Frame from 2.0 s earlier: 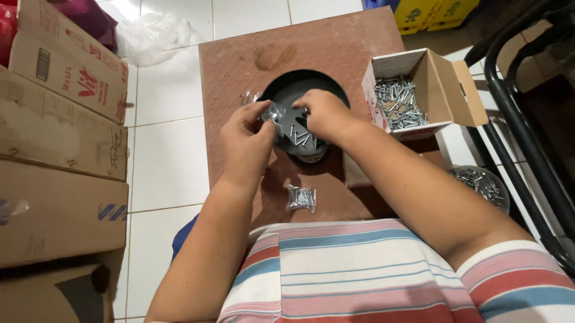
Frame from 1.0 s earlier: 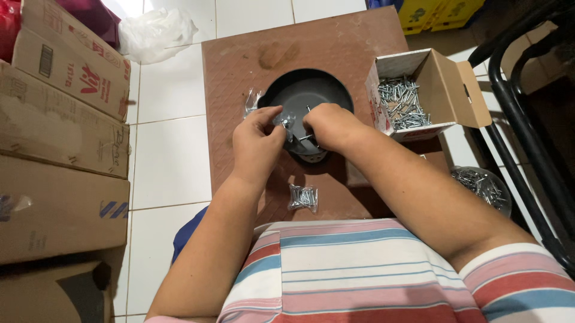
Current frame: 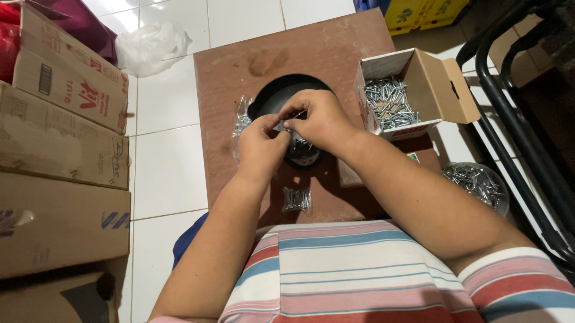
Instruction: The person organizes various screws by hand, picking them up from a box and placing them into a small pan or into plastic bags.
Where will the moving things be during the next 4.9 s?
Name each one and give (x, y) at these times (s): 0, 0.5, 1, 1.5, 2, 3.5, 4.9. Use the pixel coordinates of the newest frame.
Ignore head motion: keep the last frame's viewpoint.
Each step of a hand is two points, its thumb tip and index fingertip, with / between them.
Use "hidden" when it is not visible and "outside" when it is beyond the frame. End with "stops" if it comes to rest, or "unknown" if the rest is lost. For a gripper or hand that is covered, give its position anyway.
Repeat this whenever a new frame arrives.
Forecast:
small clear plastic bag of screws: (286, 129) (274, 126) (270, 128) (268, 129) (270, 129) (279, 134) (283, 131)
left hand: (283, 131)/(285, 114) (267, 131)/(267, 110) (263, 131)/(263, 110) (262, 132)/(263, 111) (264, 132)/(265, 113) (274, 135)/(274, 115) (278, 134)/(278, 115)
right hand: (284, 122)/(278, 115) (306, 113)/(296, 109) (306, 144)/(297, 140) (299, 142)/(297, 139) (304, 134)/(299, 132) (322, 131)/(321, 129) (286, 121)/(272, 112)

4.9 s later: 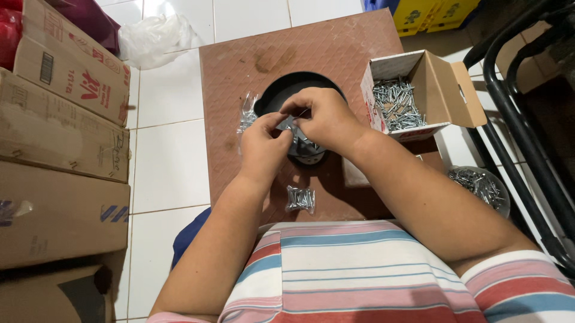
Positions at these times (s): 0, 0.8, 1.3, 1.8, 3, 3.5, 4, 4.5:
small bunch of silver screws: (314, 140) (314, 140) (314, 140) (314, 140) (306, 121) hidden hidden hidden
left hand: (285, 132)/(285, 113) (280, 133)/(282, 112) (281, 133)/(284, 111) (280, 135)/(282, 114) (282, 134)/(283, 113) (286, 133)/(286, 113) (283, 127)/(305, 109) (302, 143)/(298, 126)
right hand: (295, 119)/(281, 109) (313, 143)/(315, 138) (298, 112)/(295, 107) (328, 124)/(313, 128) (307, 124)/(311, 119) (297, 124)/(289, 115) (304, 137)/(304, 133) (305, 122)/(312, 126)

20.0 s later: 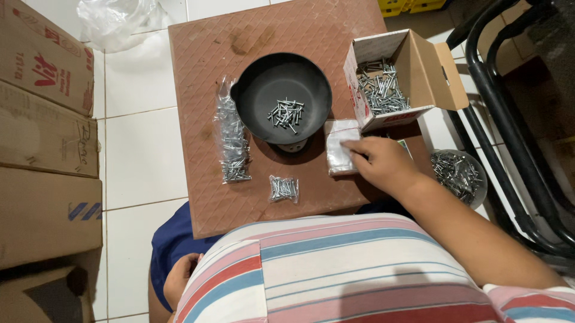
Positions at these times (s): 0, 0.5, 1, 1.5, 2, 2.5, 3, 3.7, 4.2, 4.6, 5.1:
small empty clear plastic bag: (341, 148) (341, 148) (342, 150) (301, 186) (288, 195) (286, 201) (288, 202) (305, 216) (301, 207) (299, 196) (296, 198)
right hand: (354, 152)/(348, 145) (354, 150)/(347, 147) (352, 145)/(351, 143) (312, 196)/(311, 197) (373, 101)/(374, 89) (384, 87)/(378, 85) (288, 114)/(287, 108) (315, 216)/(309, 214) (308, 208)/(305, 199) (308, 199)/(306, 192) (307, 205)/(299, 201)

